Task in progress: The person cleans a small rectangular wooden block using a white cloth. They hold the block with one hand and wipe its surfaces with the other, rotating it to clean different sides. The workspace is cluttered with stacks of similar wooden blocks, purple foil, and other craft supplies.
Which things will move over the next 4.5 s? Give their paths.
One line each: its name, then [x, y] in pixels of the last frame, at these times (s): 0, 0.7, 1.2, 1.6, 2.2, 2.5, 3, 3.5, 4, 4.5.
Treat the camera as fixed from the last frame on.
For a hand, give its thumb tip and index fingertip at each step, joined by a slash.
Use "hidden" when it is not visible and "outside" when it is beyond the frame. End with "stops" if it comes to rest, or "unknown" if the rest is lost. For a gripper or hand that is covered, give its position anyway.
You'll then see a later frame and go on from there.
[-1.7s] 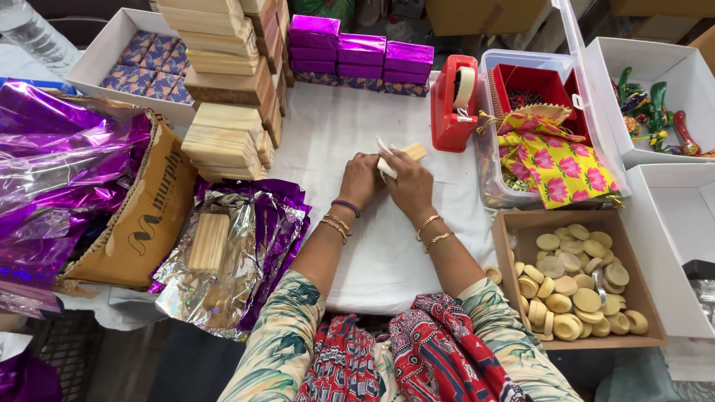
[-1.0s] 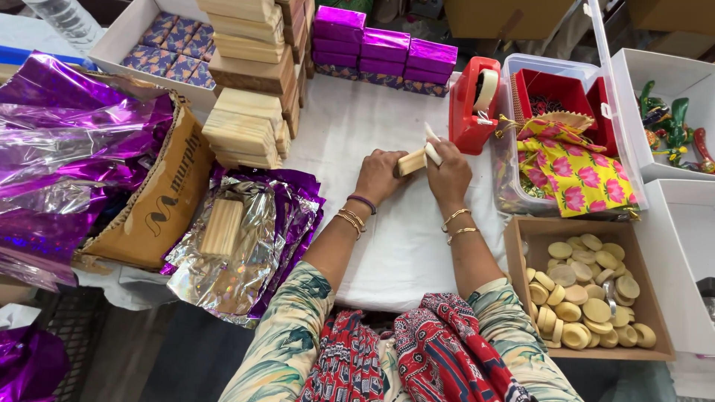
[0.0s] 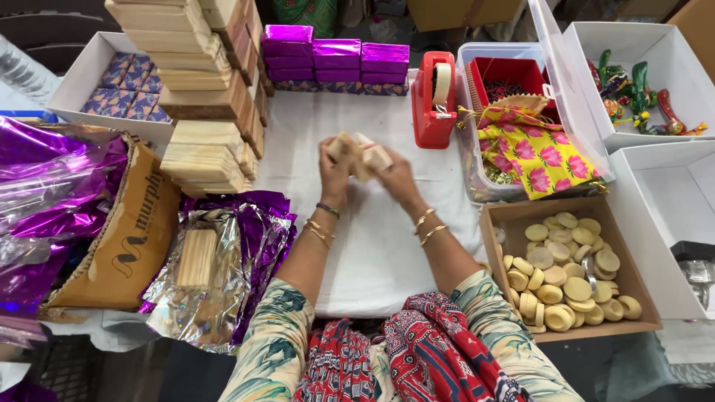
small rectangular wooden block: [344, 150] [336, 142] [358, 141] [353, 142] [356, 144] [372, 146] [372, 146] [355, 140] stops
white wiping cloth: [372, 157] [364, 164] [371, 149] [373, 147] [375, 156] [387, 153] [386, 155] [371, 169] [375, 174] [377, 174]
left hand: [346, 144]/[340, 138] [357, 141]/[331, 135] [353, 144]/[363, 139] [355, 141]/[349, 130] [357, 144]/[345, 130] [373, 154]/[362, 133] [371, 152]/[363, 133] [351, 141]/[340, 123] stops
right hand: [368, 162]/[369, 149] [350, 172]/[359, 160] [365, 163]/[371, 135] [373, 154]/[367, 145] [379, 153]/[367, 148] [394, 148]/[378, 146] [392, 148]/[376, 146] [379, 155]/[359, 160] [383, 165]/[365, 164] [387, 158]/[368, 158]

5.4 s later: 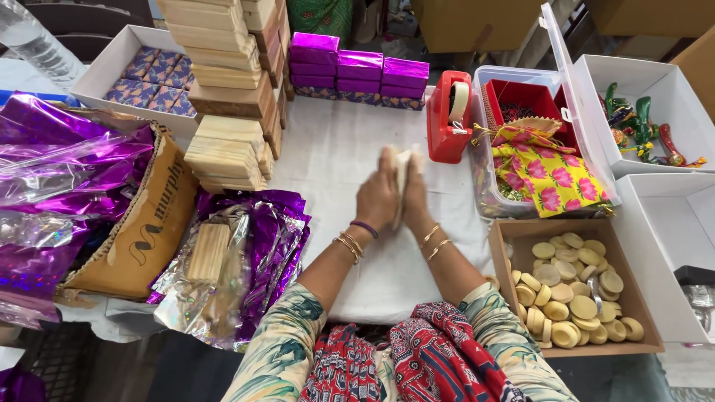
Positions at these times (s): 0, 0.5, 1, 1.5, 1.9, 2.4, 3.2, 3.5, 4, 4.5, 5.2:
small rectangular wooden block: [393, 160] [396, 161] [398, 168] [368, 157] [370, 156] [373, 156] [355, 155] [366, 157] [346, 157] [343, 156] [354, 155]
white wiping cloth: [403, 173] [405, 177] [409, 179] [385, 173] [388, 167] [388, 169] [375, 182] [385, 179] [376, 172] [356, 184] [368, 166]
left hand: [396, 169]/[383, 145] [397, 170]/[385, 145] [401, 173]/[389, 160] [351, 150]/[357, 148] [359, 153]/[363, 151] [360, 150]/[367, 158] [330, 144]/[346, 147] [348, 149]/[357, 154] [353, 150]/[342, 145] [330, 142]/[344, 144] [346, 152]/[355, 137]
right hand: [417, 161]/[395, 161] [416, 163]/[401, 161] [417, 159]/[402, 164] [374, 174]/[371, 179] [385, 173]/[380, 166] [385, 172]/[377, 174] [370, 183]/[369, 182] [378, 176]/[375, 177] [369, 184]/[381, 160] [365, 194]/[355, 161] [367, 178]/[379, 145]

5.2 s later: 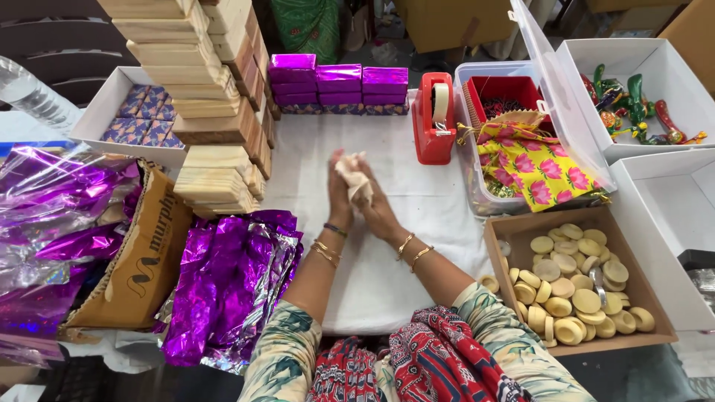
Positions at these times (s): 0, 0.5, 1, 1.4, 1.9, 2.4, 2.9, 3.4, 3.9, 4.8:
small rectangular wooden block: [344, 168] [343, 174] [352, 168] [373, 170] [378, 171] [361, 167] [340, 166] [315, 168] [354, 171] [332, 163]
white wiping cloth: [356, 179] [355, 179] [363, 175] [387, 162] [391, 161] [374, 174] [357, 181] [340, 196] [373, 192] [350, 190]
left hand: [335, 166]/[343, 150] [349, 169]/[354, 163] [347, 168]/[361, 163] [368, 176]/[372, 161] [377, 173]/[374, 159] [353, 168]/[358, 158] [327, 164]/[333, 155] [295, 165]/[307, 155] [336, 167]/[348, 159] [317, 164]/[328, 160]
right hand: [356, 190]/[365, 156] [354, 192]/[358, 159] [358, 182]/[371, 150] [385, 175]/[375, 167] [390, 177]/[385, 165] [372, 186]/[373, 170] [363, 191]/[359, 191] [339, 202]/[333, 193] [381, 187]/[364, 192] [350, 198]/[351, 175]

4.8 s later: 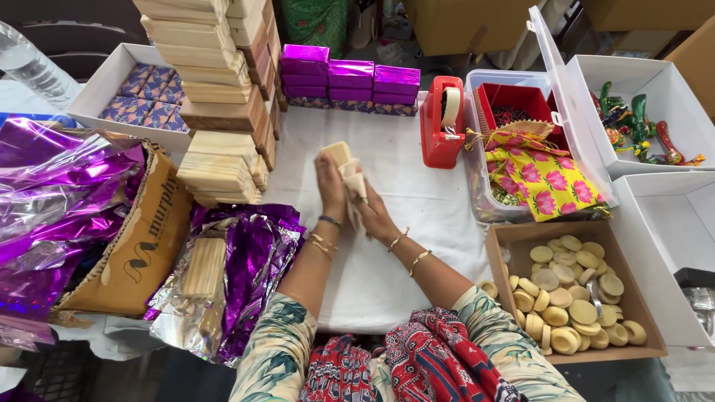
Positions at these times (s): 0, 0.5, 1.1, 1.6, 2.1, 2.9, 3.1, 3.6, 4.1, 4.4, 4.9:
small rectangular wooden block: [337, 157] [356, 160] [372, 170] [376, 181] [361, 173] [344, 169] [350, 170] [341, 167] [346, 165] [358, 168] [352, 165]
white wiping cloth: [354, 185] [368, 190] [388, 199] [389, 199] [377, 175] [365, 178] [370, 176] [362, 182] [364, 175] stops
left hand: [323, 156]/[333, 154] [349, 158]/[345, 148] [376, 171]/[362, 159] [386, 179]/[371, 164] [377, 173]/[353, 160] [345, 167]/[340, 156] [353, 166]/[350, 156] [341, 164]/[339, 158] [344, 166]/[338, 154] [356, 167]/[354, 157] [352, 164]/[350, 153]
right hand: [354, 193]/[355, 170] [366, 184]/[373, 161] [395, 173]/[384, 158] [399, 173]/[384, 168] [380, 182]/[373, 171] [368, 193]/[366, 178] [373, 186]/[367, 183] [361, 195]/[363, 174] [364, 186]/[360, 174] [374, 184]/[367, 178] [372, 185]/[375, 171]

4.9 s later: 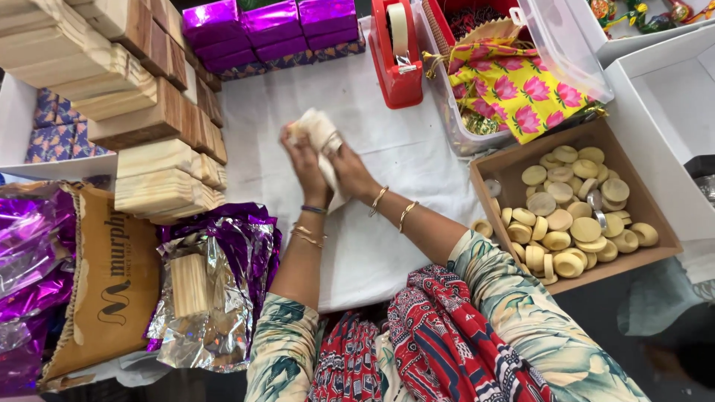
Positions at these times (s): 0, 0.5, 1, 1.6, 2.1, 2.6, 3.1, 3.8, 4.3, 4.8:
small rectangular wooden block: [299, 135] [293, 128] [294, 130] [289, 127] [290, 129] [301, 134] [318, 134] [297, 134] [310, 134] [322, 134]
white wiping cloth: [322, 138] [319, 148] [322, 149] [320, 155] [318, 156] [327, 156] [338, 150] [322, 167] [333, 160] [342, 156]
left hand: [299, 135]/[294, 122] [286, 131]/[279, 120] [286, 133]/[280, 122] [280, 130]/[274, 120] [282, 131]/[277, 121] [302, 130]/[301, 123] [318, 131]/[314, 122] [291, 129]/[297, 121] [313, 131]/[311, 121] [326, 130]/[321, 118]
right hand: [329, 150]/[329, 132] [320, 153]/[320, 132] [321, 150]/[324, 131] [317, 151]/[315, 130] [317, 152]/[314, 136] [324, 144]/[322, 121] [337, 127]/[327, 124] [318, 147]/[322, 115] [331, 131]/[328, 118] [346, 122]/[336, 112]

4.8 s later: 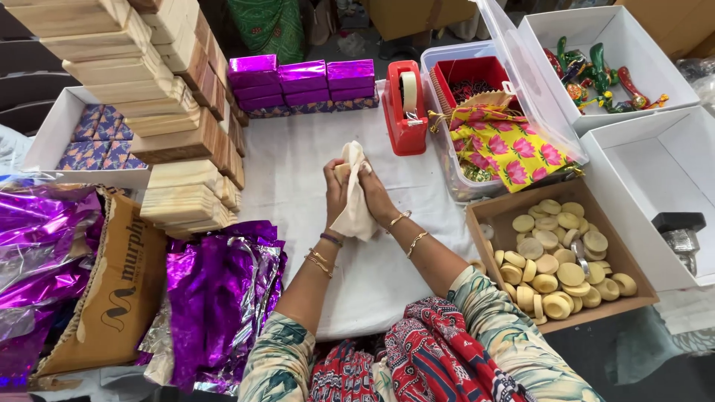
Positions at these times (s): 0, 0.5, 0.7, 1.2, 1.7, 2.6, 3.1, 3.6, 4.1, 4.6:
small rectangular wooden block: [342, 173] [338, 170] [333, 170] [313, 166] [353, 178] [361, 183] [363, 181] [394, 162] [363, 185] [371, 168]
white wiping cloth: [355, 195] [352, 200] [351, 202] [351, 218] [376, 181] [372, 165] [374, 159] [360, 180] [369, 167] [356, 187]
left hand: [346, 171]/[342, 160] [341, 169]/[336, 160] [336, 168]/[332, 159] [292, 159]/[284, 163] [347, 178]/[343, 160] [370, 197]/[354, 178] [372, 192]/[353, 178] [373, 191]/[356, 165] [375, 194]/[359, 167] [349, 184]/[346, 176]
right hand: [363, 166]/[354, 156] [359, 170]/[347, 163] [353, 174]/[347, 162] [358, 225]/[341, 185] [387, 169]/[377, 161] [372, 170]/[372, 163] [375, 171]/[372, 165] [367, 176]/[357, 164] [363, 175]/[361, 165] [347, 185]/[343, 171]

